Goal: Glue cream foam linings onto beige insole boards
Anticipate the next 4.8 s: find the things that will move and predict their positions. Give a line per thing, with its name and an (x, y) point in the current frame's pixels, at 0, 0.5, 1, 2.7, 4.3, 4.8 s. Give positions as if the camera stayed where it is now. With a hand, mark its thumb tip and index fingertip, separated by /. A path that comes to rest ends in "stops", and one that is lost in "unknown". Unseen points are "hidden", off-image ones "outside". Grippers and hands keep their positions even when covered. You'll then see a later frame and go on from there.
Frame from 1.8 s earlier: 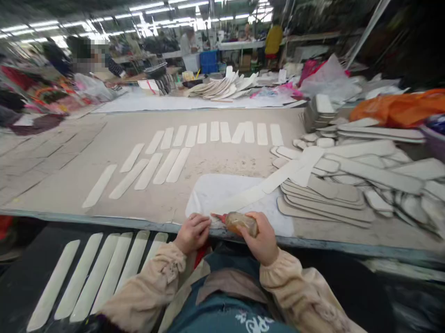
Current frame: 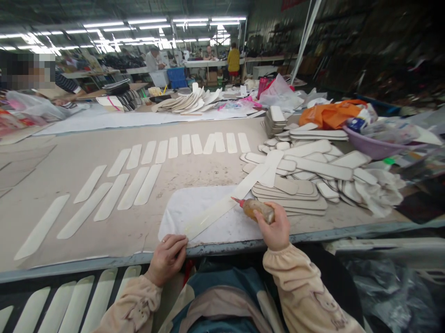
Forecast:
glue bottle with red nozzle: (257, 210) (260, 208) (252, 218) (275, 216) (278, 216) (280, 214)
cream foam strip: (211, 215) (211, 215) (212, 214) (177, 165) (161, 187) (162, 184)
left hand: (184, 247)/(190, 242) (184, 246)/(190, 243) (184, 246)/(189, 242) (153, 145)/(148, 134) (158, 208)/(156, 203) unknown
right hand: (258, 211)/(266, 203) (260, 209)/(267, 202) (253, 217)/(259, 209) (279, 215)/(286, 206) (283, 214)/(287, 207) (284, 213)/(289, 206)

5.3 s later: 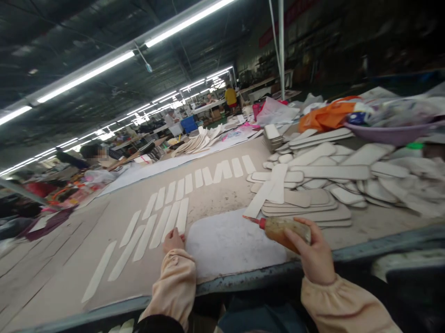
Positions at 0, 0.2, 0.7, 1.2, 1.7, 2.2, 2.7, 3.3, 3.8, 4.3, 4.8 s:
glue bottle with red nozzle: (285, 231) (294, 226) (305, 223) (296, 226) (245, 253) (223, 260) (242, 247) (266, 232) (225, 260) (231, 268) (269, 238)
cream foam strip: (259, 199) (259, 199) (261, 198) (251, 213) (230, 240) (228, 239) (228, 241) (227, 241) (229, 239) (228, 240) (227, 242)
left hand: (178, 226)/(178, 226) (177, 226)/(175, 223) (256, 220)/(254, 218) (235, 230)/(236, 230) (205, 272)/(210, 266) stops
right hand: (288, 230)/(296, 221) (298, 226)/(307, 218) (311, 221)/(320, 216) (301, 225)/(309, 219) (248, 254)/(254, 241) (226, 263)/(227, 254) (244, 250)/(246, 242) (266, 233)/(273, 225) (228, 261)/(230, 250) (234, 268)/(235, 258) (268, 239)/(273, 231)

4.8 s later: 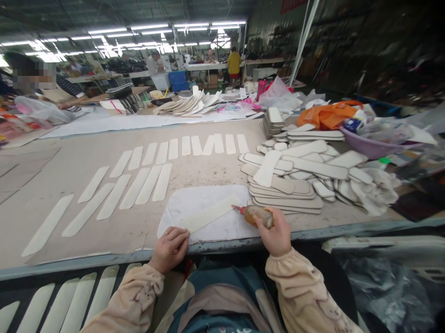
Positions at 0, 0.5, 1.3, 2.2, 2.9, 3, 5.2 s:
glue bottle with red nozzle: (257, 216) (230, 224) (255, 206) (258, 215) (273, 213) (272, 213) (295, 208)
cream foam strip: (211, 214) (213, 213) (210, 214) (211, 213) (213, 211) (212, 212) (177, 177)
left hand: (186, 240)/(192, 236) (186, 240)/(192, 236) (186, 239)/(191, 235) (184, 236)/(187, 231) (181, 226)/(183, 221) (183, 225)/(185, 225) (185, 187)/(183, 187)
right hand: (256, 216)/(262, 210) (232, 226)/(237, 217) (255, 207)/(263, 201) (259, 214)/(267, 208) (275, 211)/(284, 206) (275, 212)/(283, 206) (303, 208)/(308, 204)

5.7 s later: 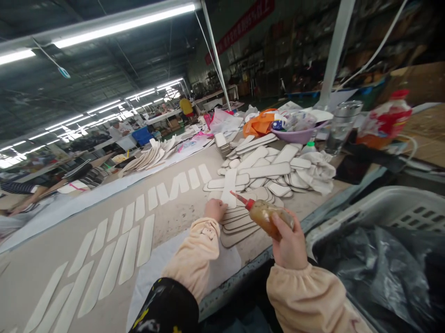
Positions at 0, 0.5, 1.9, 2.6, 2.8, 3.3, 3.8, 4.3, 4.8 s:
glue bottle with red nozzle: (268, 217) (265, 217) (171, 306) (213, 248) (216, 246) (177, 297) (181, 305) (212, 260) (194, 282)
cream foam strip: (229, 188) (227, 186) (182, 266) (178, 275) (180, 271) stops
right hand: (275, 215)/(282, 210) (271, 215)/(278, 211) (175, 305)/(176, 294) (213, 251)/(218, 241) (216, 245)/(221, 237) (179, 298)/(183, 283) (184, 304)/(185, 291) (212, 260)/(215, 249) (197, 281)/(199, 269)

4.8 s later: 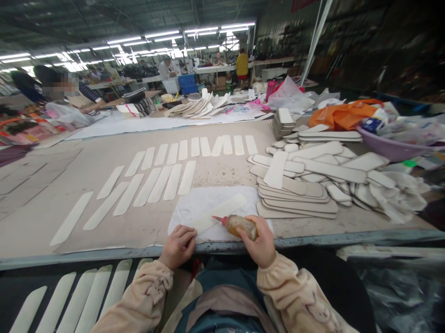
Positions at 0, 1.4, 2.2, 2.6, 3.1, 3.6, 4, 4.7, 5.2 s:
glue bottle with red nozzle: (240, 227) (261, 221) (276, 214) (266, 213) (283, 213) (288, 211) (288, 213) (300, 211) (309, 210)
cream foam strip: (220, 212) (219, 213) (218, 212) (214, 213) (223, 205) (203, 150) (202, 179) stops
left hand: (193, 238)/(199, 236) (193, 238)/(199, 235) (188, 227)/(190, 220) (191, 225)/(191, 226) (198, 214)/(198, 214) (198, 148)/(196, 148) (197, 188)/(196, 188) (192, 200)/(189, 195) (215, 183)/(213, 184)
right hand: (243, 227)/(247, 220) (262, 219)/(269, 212) (278, 212)/(286, 208) (266, 213)/(273, 208) (286, 213)/(293, 208) (292, 212)/(299, 206) (292, 212)/(299, 206) unknown

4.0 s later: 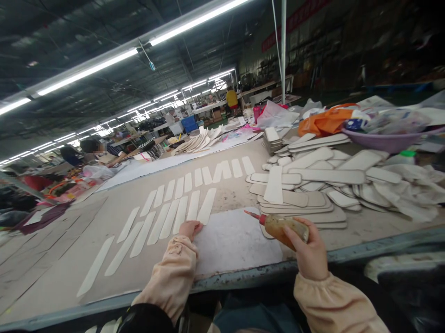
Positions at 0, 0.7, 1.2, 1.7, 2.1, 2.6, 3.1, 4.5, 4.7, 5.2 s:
glue bottle with red nozzle: (284, 229) (295, 226) (302, 223) (335, 218) (331, 216) (284, 232) (232, 254) (254, 229) (232, 248) (226, 261)
cream foam strip: (274, 184) (274, 184) (274, 184) (274, 184) (277, 182) (226, 232) (223, 233) (219, 238) (224, 234) (223, 236)
left hand: (201, 217)/(200, 217) (197, 230)/(195, 226) (216, 210)/(215, 211) (276, 197)/(270, 198) (270, 193)/(266, 195) (209, 253)/(211, 250) (200, 271)/(205, 263) stops

